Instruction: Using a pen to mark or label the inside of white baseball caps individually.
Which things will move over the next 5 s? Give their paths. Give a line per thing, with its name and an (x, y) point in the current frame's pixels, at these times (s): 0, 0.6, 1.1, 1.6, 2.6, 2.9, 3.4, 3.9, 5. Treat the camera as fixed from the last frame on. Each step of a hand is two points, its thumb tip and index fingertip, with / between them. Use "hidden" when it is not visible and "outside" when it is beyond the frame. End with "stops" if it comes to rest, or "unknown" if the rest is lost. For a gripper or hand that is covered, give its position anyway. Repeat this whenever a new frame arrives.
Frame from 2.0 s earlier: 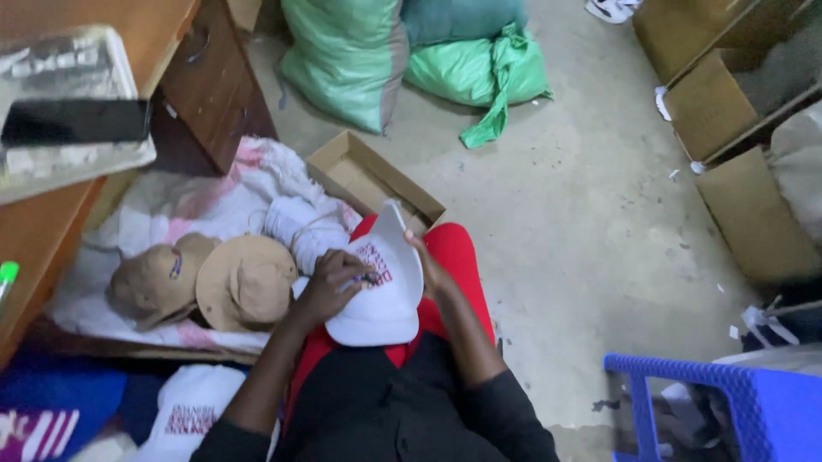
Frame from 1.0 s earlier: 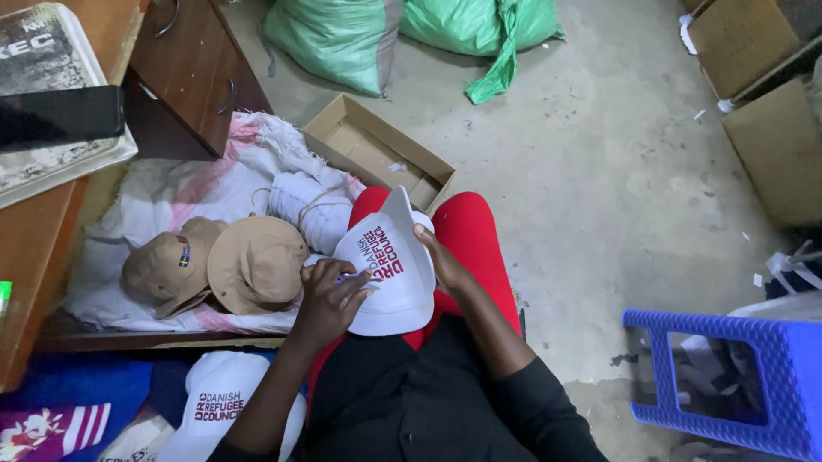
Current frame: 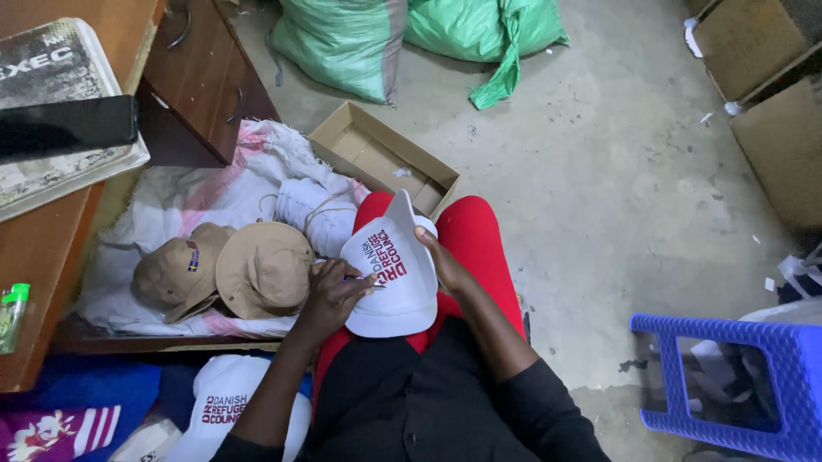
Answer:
white baseball cap with red lettering: (390, 269) (390, 257) (390, 248) (390, 242) (391, 239) (390, 241) (389, 241) (392, 239) (396, 242)
small purple pen-like tool: (362, 281) (362, 277) (361, 276) (362, 274) (364, 270) (363, 265) (362, 269) (365, 268) (371, 256)
left hand: (369, 290)/(376, 283) (369, 284)/(376, 275) (369, 282)/(374, 272) (371, 284)/(376, 268) (371, 276)/(375, 267) (370, 273)/(377, 268) (368, 274)/(379, 268) (374, 272)/(379, 267) (381, 266)/(380, 267)
right hand: (396, 210)/(390, 225) (400, 199)/(386, 218) (404, 187)/(385, 217) stops

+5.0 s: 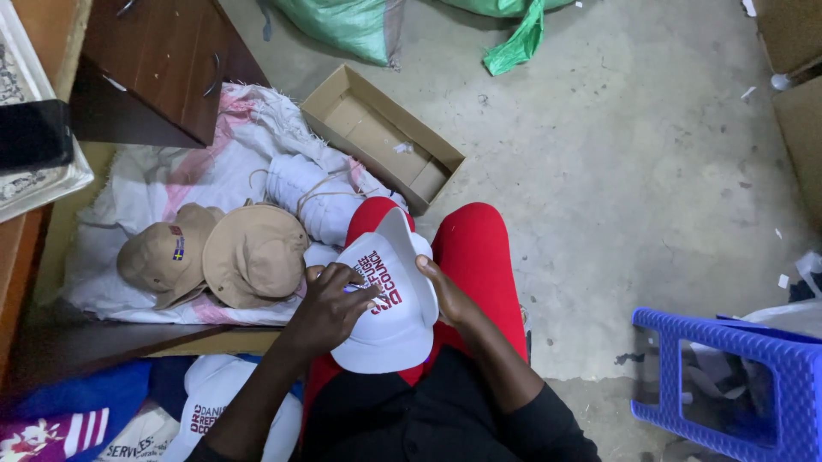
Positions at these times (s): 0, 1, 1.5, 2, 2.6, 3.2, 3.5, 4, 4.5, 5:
small purple pen-like tool: (361, 290) (361, 286) (361, 285) (356, 296) (335, 292) (343, 307) (342, 310) (339, 309) (344, 308) (342, 302)
left hand: (372, 303)/(370, 301) (377, 298)/(373, 298) (375, 297)/(377, 296) (366, 304)/(366, 281) (346, 300)/(344, 277) (357, 319)/(357, 294) (354, 321)/(356, 296) (352, 324)/(354, 296) (355, 315)/(356, 294) (355, 310)/(358, 291)
right hand: (400, 241)/(383, 249) (401, 249)/(380, 257) (404, 245)/(379, 259) (430, 334)/(394, 276) (440, 321)/(396, 295) (431, 323)/(390, 285) (430, 326)/(387, 286) (430, 323)/(388, 282) (428, 325)/(387, 286) (432, 327)/(393, 284)

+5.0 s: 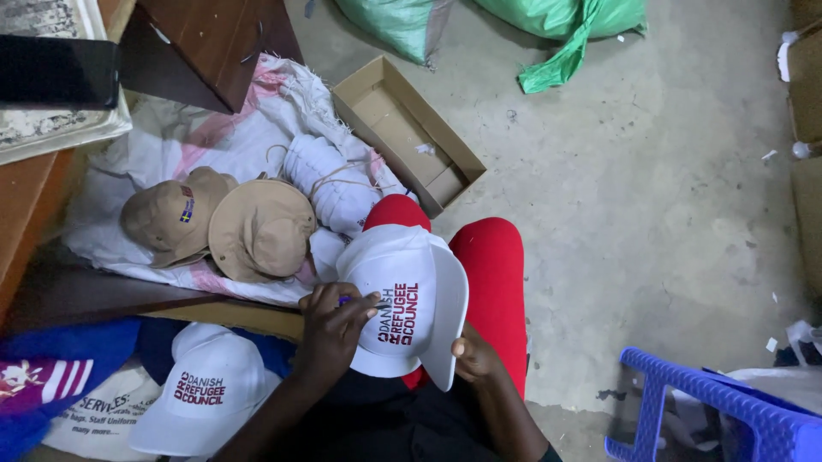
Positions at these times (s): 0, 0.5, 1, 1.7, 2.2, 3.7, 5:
left hand: (369, 312)/(376, 294) (370, 313)/(372, 292) (367, 317)/(372, 295) (364, 320)/(371, 294) (367, 319)/(370, 293) (362, 327)/(365, 303) (361, 320)/(364, 302)

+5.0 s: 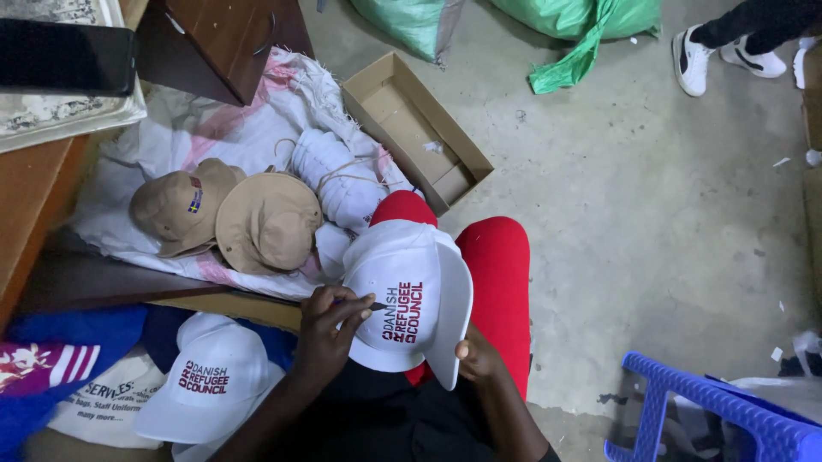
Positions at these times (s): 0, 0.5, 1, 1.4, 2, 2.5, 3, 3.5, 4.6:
right hand: (460, 350)/(417, 292) (467, 344)/(422, 287) (466, 338)/(421, 290) (468, 340)/(423, 292) (469, 338)/(425, 289) stops

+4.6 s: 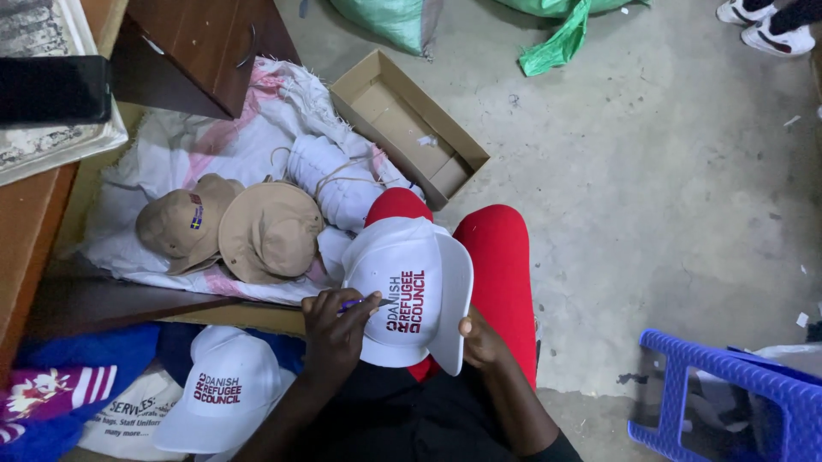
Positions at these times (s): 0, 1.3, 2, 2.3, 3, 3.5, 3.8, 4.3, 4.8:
right hand: (463, 326)/(419, 276) (466, 314)/(422, 274) (464, 313)/(423, 270) (466, 309)/(421, 270) (463, 321)/(422, 271) (457, 326)/(422, 274) (458, 327)/(419, 276) (460, 333)/(421, 277) (451, 350)/(417, 283)

